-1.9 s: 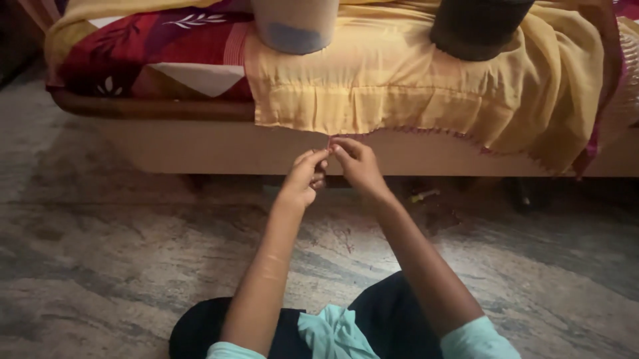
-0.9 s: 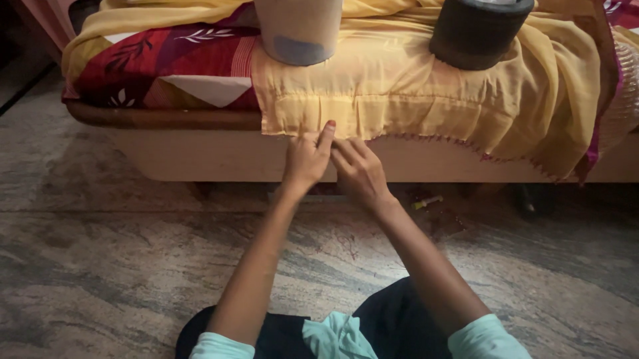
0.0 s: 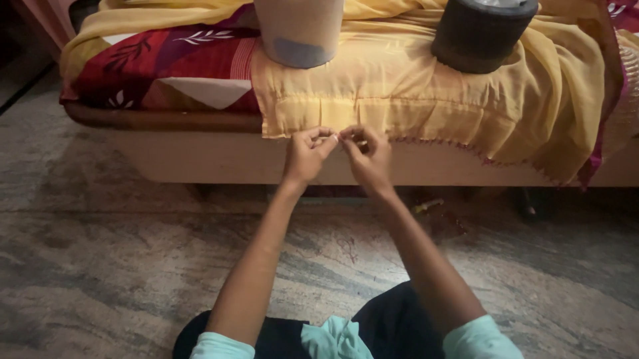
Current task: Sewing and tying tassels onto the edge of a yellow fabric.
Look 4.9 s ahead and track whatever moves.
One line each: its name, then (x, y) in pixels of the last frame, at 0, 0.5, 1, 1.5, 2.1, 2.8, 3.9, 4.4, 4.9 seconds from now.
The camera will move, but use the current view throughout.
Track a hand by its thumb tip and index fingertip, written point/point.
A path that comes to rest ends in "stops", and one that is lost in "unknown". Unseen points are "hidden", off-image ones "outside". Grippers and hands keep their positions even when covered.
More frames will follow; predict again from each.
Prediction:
magenta thread with needle: (337, 137) (334, 152) (331, 153) (335, 147) (344, 140) (344, 138) (339, 146) (331, 144) (327, 145)
left hand: (337, 137)/(339, 137) (326, 155)/(326, 153) (323, 155)/(319, 154) (329, 123)/(335, 150) (339, 143)/(340, 139) (342, 140)/(342, 137) (326, 154)/(325, 153) (319, 148)/(317, 150) (321, 149)/(320, 151)
right hand: (345, 141)/(343, 139) (341, 156)/(341, 154) (345, 153)/(342, 154) (338, 165)/(333, 152) (349, 137)/(349, 138) (349, 135)/(346, 139) (343, 149)/(343, 146) (347, 141)/(344, 146) (340, 135)/(336, 136)

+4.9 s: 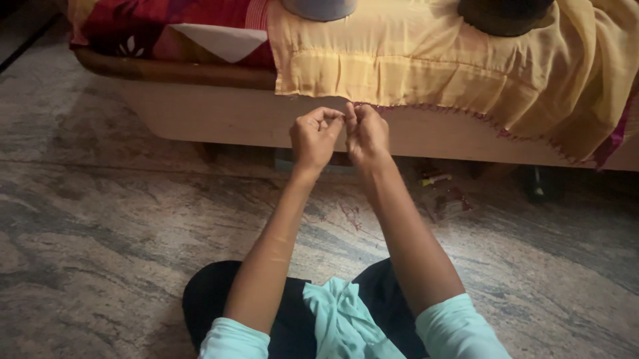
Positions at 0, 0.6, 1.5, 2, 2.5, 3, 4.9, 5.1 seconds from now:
metal scissors with black handles: hidden hidden hidden outside (412, 168) (400, 147) hidden hidden
magenta thread with needle: (346, 114) (348, 113) (337, 129) (335, 124) (332, 121) (331, 118) (341, 128) (359, 201)
left hand: (341, 116)/(340, 119) (346, 108)/(349, 110) (337, 129)/(339, 130) (329, 125)/(334, 125) (329, 121)/(332, 121) (330, 121)/(332, 121) (348, 127)/(345, 123) (377, 162)/(380, 161)
right hand: (360, 106)/(355, 106) (356, 112)/(352, 116) outside outside (419, 210)/(435, 201) (411, 185)/(427, 177) unknown

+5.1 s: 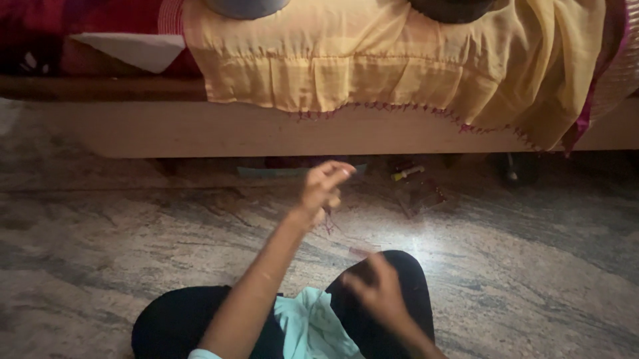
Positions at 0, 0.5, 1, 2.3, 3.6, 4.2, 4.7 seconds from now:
magenta thread with needle: (330, 212) (323, 230) (347, 243) (311, 240) stops
left hand: (346, 170)/(349, 169) (266, 149)/(270, 149) (241, 189)/(241, 191) (285, 233)/(284, 230) (295, 241)/(296, 235) (304, 232)/(303, 225) (304, 235)/(304, 229)
right hand: (344, 286)/(348, 260) (389, 282)/(381, 283) (463, 263)/(460, 263) (400, 210)/(401, 205) (312, 243)/(315, 222) (317, 238)/(316, 233) (317, 242)/(315, 239)

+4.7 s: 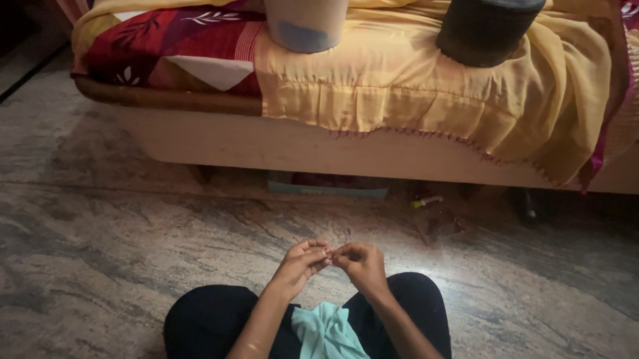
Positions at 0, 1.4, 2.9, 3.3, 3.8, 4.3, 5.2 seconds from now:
magenta thread with needle: (330, 256) (337, 254) (346, 184) (351, 182) (342, 183) stops
left hand: (324, 249)/(324, 244) (334, 240)/(332, 229) (323, 126)/(317, 131) (326, 123)/(320, 129) (324, 125)/(322, 134) (328, 131)/(326, 139) (327, 134)/(324, 136)
right hand: (336, 257)/(334, 254) (339, 236)/(333, 234) (371, 193)/(370, 185) (372, 194)/(371, 187) (370, 195)/(369, 190) (371, 198)/(370, 193) (366, 203)/(365, 197)

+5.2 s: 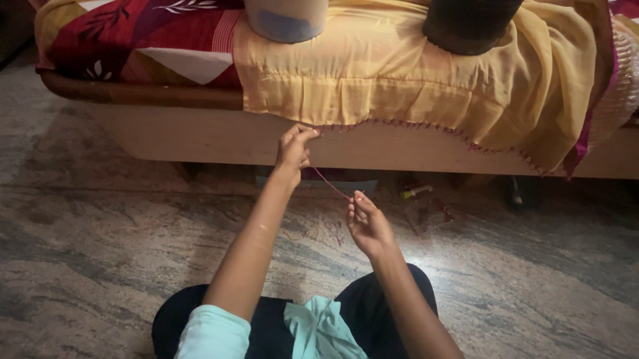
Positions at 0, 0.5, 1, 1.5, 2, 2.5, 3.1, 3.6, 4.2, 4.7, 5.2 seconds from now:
magenta thread with needle: (330, 183) (336, 184) (334, 184) (338, 185) (339, 180) (340, 182) (343, 184) (343, 183) (343, 183) (319, 166) (304, 155)
left hand: (316, 131)/(313, 133) (326, 128)/(324, 131) (323, 130)/(323, 136) (326, 126)/(323, 130) (332, 125)/(329, 131) (331, 127)/(328, 131) (337, 135)/(334, 125) (334, 124)/(332, 131) (330, 127)/(329, 135) (287, 116)/(289, 119) (300, 115)/(298, 121)
right hand: (358, 200)/(357, 194) (360, 203)/(359, 198) (360, 204)/(358, 199) (362, 203)/(361, 197) (363, 203)/(363, 197) (364, 204)/(364, 198) (364, 205)/(364, 200) (363, 206)/(363, 201) (362, 207)/(362, 201) (348, 169)/(348, 165) (314, 144)/(315, 138)

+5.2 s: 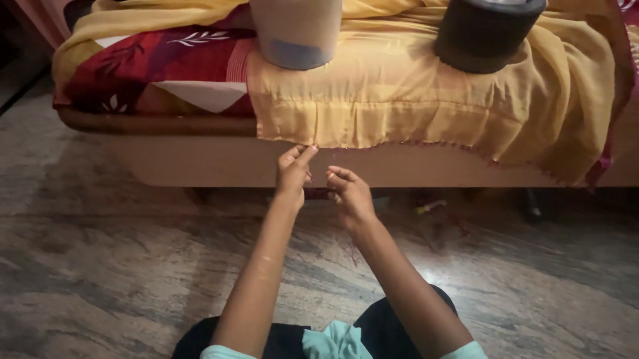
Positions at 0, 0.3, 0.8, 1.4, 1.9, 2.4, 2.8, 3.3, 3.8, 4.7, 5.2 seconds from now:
magenta thread with needle: (319, 187) (324, 176) (323, 167) (321, 168) (319, 163) (347, 201) (375, 217) (392, 229) (394, 230) (331, 179) (331, 181)
left hand: (314, 146)/(313, 153) (317, 147)/(317, 153) (319, 144)/(317, 155) (316, 147)/(318, 154) (312, 152)/(314, 149) (322, 169)/(324, 166) (320, 160)/(321, 158) (324, 159)/(323, 157) (322, 158)/(319, 162) (329, 195)/(327, 194) (324, 199)/(322, 194)
right hand: (331, 175)/(330, 168) (328, 166)/(328, 161) (327, 158)/(328, 155) (329, 157)/(335, 154) (313, 184)/(314, 180) (376, 259)/(373, 260) (423, 286)/(425, 285) (461, 306)/(463, 307) (463, 301)/(463, 304) (355, 181)/(354, 176) (341, 183)/(337, 177)

